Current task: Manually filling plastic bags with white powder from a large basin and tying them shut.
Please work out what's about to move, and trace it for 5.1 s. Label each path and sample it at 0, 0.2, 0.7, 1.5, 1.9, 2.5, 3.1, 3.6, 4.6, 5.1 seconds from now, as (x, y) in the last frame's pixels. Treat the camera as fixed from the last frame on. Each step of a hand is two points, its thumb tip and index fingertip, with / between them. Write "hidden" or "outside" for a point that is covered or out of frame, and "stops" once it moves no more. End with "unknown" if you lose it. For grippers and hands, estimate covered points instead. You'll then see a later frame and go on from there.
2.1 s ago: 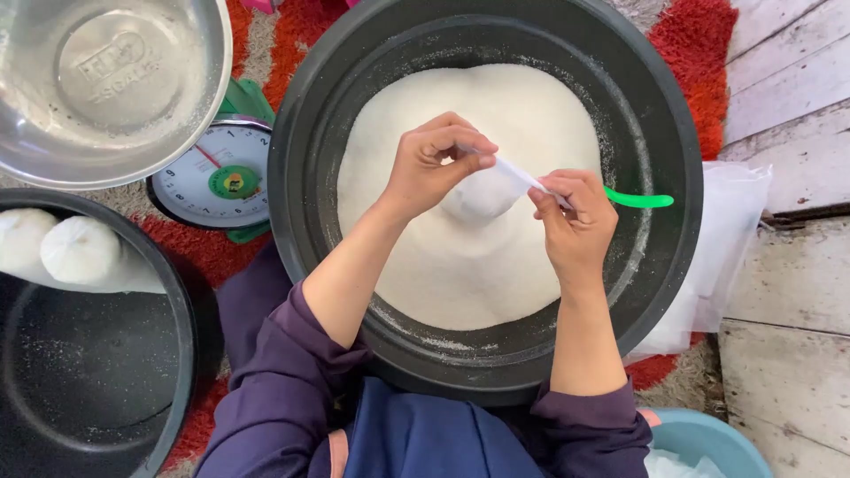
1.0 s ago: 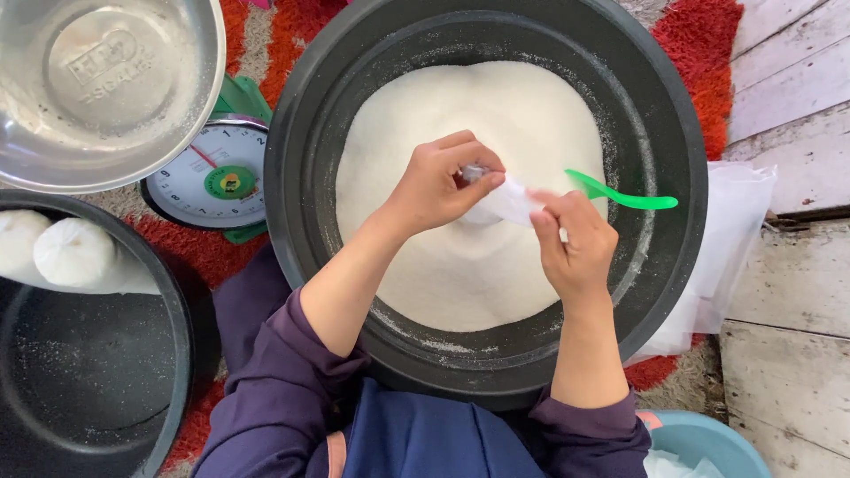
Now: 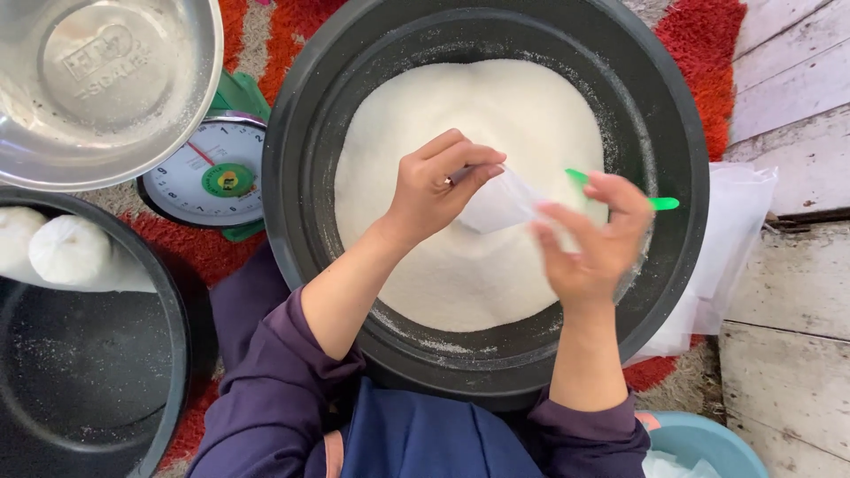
translucent plastic bag: (497, 200) (499, 198) (479, 197) (499, 205) (493, 196) (498, 195) (506, 205) (506, 211) (518, 227) (518, 229)
left hand: (500, 160)/(501, 162) (502, 158)/(502, 161) (481, 142)/(482, 140) (497, 198)/(491, 192) (489, 173)/(484, 169) (478, 163)/(473, 153) (495, 202)/(496, 198) (497, 203)/(497, 202) (496, 234)/(530, 189) (504, 217)/(521, 203)
right hand: (531, 216)/(539, 201) (509, 200)/(528, 181) (501, 235)/(500, 232) (517, 219)/(526, 206) (543, 202)/(546, 202) (545, 201)/(548, 201) (546, 198)/(557, 167) (586, 202)/(591, 199) (549, 198)/(551, 192) (535, 196)/(534, 190)

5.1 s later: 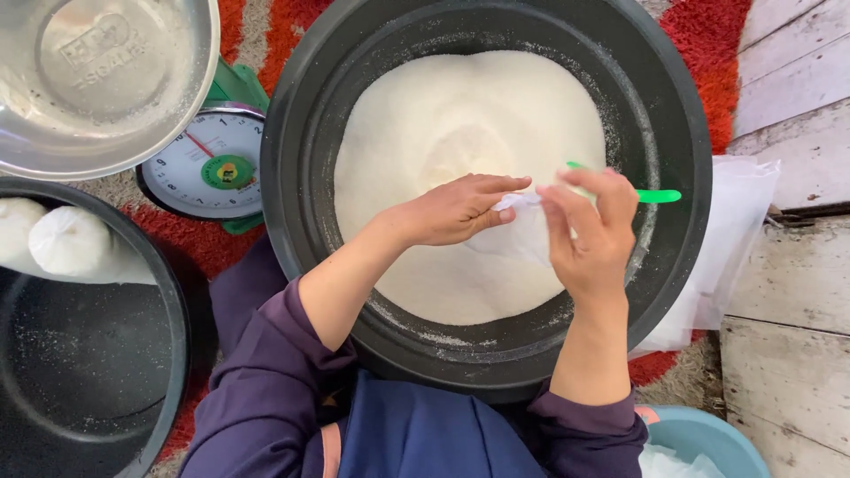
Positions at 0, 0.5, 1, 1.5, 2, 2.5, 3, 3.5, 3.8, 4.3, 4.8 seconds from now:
translucent plastic bag: (522, 226) (518, 202) (510, 179) (514, 188) (517, 192) (513, 189) (512, 184) (492, 143) (482, 145) (487, 135) (495, 135)
left hand: (508, 213)/(525, 200) (500, 185)/(511, 183) (487, 157)/(494, 178) (502, 167)/(515, 169) (505, 175)/(533, 152) (508, 209)/(511, 174) (515, 219)/(519, 150) (477, 109)/(501, 107) (419, 106)/(450, 98) (402, 109)/(435, 99) (404, 109)/(439, 96)
right hand: (540, 193)/(539, 187) (583, 228)/(576, 205) (554, 207)/(570, 189) (528, 213)/(555, 177) (510, 219)/(546, 177) (535, 198)/(552, 198) (548, 186)/(552, 185) (510, 173)/(526, 136) (567, 173)/(599, 130) (547, 161)/(577, 138) (537, 188)/(502, 184)

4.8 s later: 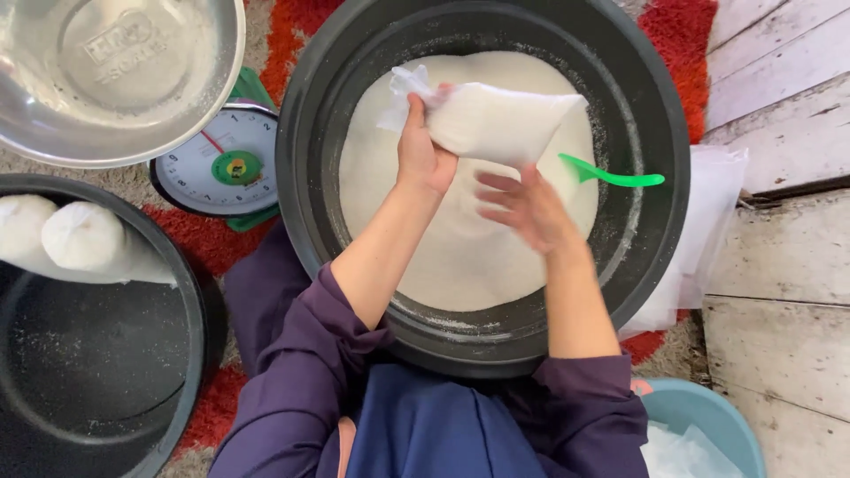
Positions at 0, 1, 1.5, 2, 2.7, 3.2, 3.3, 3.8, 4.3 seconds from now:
translucent plastic bag: (494, 121) (608, 158) (603, 158) (593, 156) (589, 152) (583, 152) (587, 151) (589, 150) (595, 148)
left hand: (409, 98)/(441, 86) (530, 158)/(530, 147) (509, 152)/(517, 149) (524, 141)/(511, 152) (505, 140)/(501, 121) (489, 139)/(503, 123) (491, 137)/(502, 126) (493, 133)/(502, 127) (493, 145)/(513, 125)
right hand: (534, 167)/(501, 167) (671, 153)/(649, 143) (672, 160)/(648, 143) (663, 143)/(663, 151) (647, 158)/(662, 159) (637, 155)/(652, 154) (642, 155)/(658, 154) (654, 157)/(668, 153) (660, 158)/(672, 153)

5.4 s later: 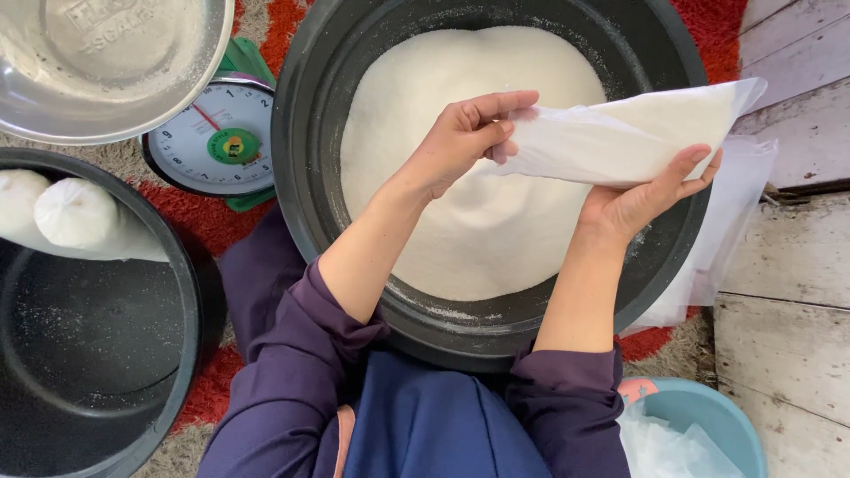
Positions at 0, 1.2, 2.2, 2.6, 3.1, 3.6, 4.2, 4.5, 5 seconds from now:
translucent plastic bag: (624, 138) (629, 141) (632, 144) (635, 145) (635, 144) (639, 145) stops
right hand: (705, 163)/(713, 148) (723, 179)/(726, 140) (724, 181)/(727, 147) (728, 179)/(728, 148) (727, 180)/(726, 148) (730, 183)/(735, 152) (734, 186)/(741, 153) stops

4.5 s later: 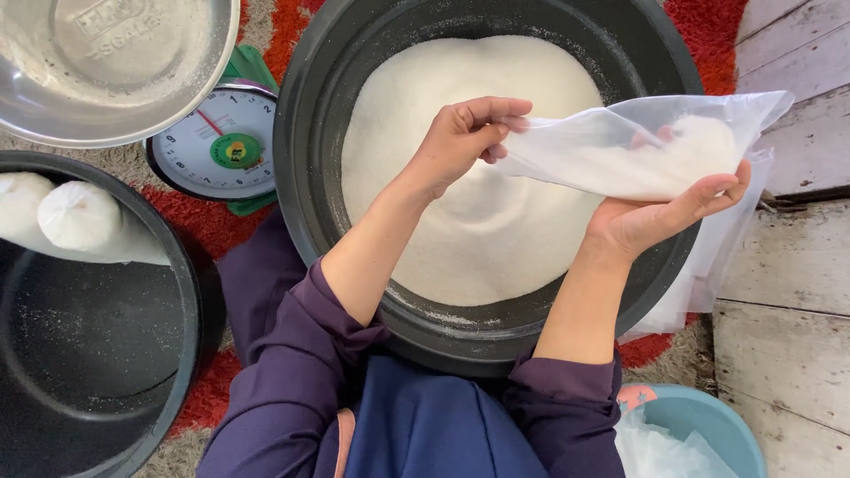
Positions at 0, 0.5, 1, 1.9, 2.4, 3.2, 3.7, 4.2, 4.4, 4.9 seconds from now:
translucent plastic bag: (639, 147) (642, 145) (643, 145) (632, 139) (614, 135) (602, 106) (639, 106) (628, 114) (625, 118) (646, 160)
left hand: (501, 134)/(526, 109) (502, 132)/(524, 107) (497, 133)/(521, 108) (489, 129)/(512, 108) (481, 123)/(501, 107) (470, 104)/(477, 83) (488, 101)/(491, 88) (491, 101)/(501, 90) (489, 95)/(493, 49) (504, 116)/(511, 87)
right hand: (731, 188)/(742, 158) (735, 191)/(743, 157) (738, 198)/(741, 161) (716, 200)/(746, 160) (706, 189)/(773, 152) (728, 115)/(718, 129) (765, 123)/(730, 129) (720, 142)/(738, 116) (768, 118)/(774, 111) (798, 113)/(832, 84)

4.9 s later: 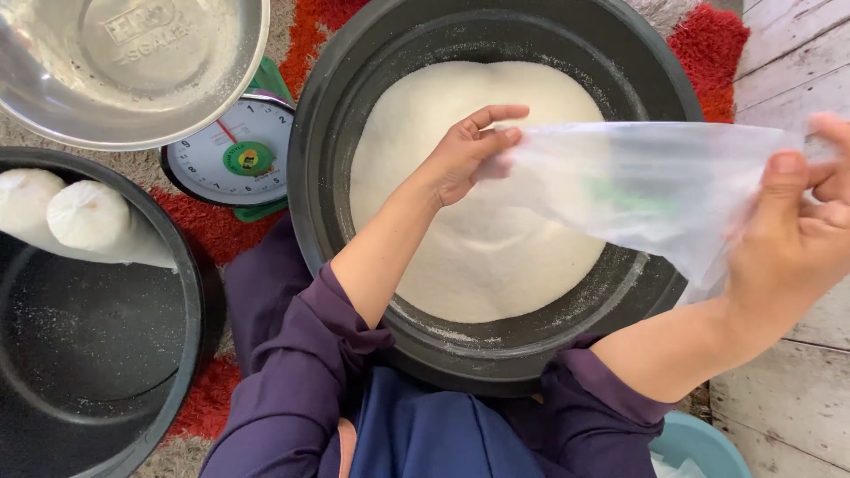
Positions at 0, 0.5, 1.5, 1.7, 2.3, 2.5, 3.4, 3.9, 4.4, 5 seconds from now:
translucent plastic bag: (648, 183) (628, 148) (600, 131) (598, 133) (570, 120) (563, 124) (600, 128) (610, 116) (600, 135) (602, 148)
left hand: (516, 137)/(523, 111) (512, 137)/(521, 116) (510, 121)/(476, 46) (494, 103)/(508, 76) (495, 112)/(497, 85) (464, 81)/(468, 71) (517, 149)/(521, 85) (506, 129)/(508, 83) (462, 78)/(495, 64) (484, 105)/(500, 80)
right hand: (787, 147)/(816, 123) (753, 167)/(767, 130) (701, 139)/(690, 153) (699, 136)/(690, 149) (663, 164)/(683, 117) (658, 139)/(653, 154) (696, 143)/(698, 141) (679, 163)/(719, 122) (725, 157)/(708, 159) (711, 142)/(695, 166)

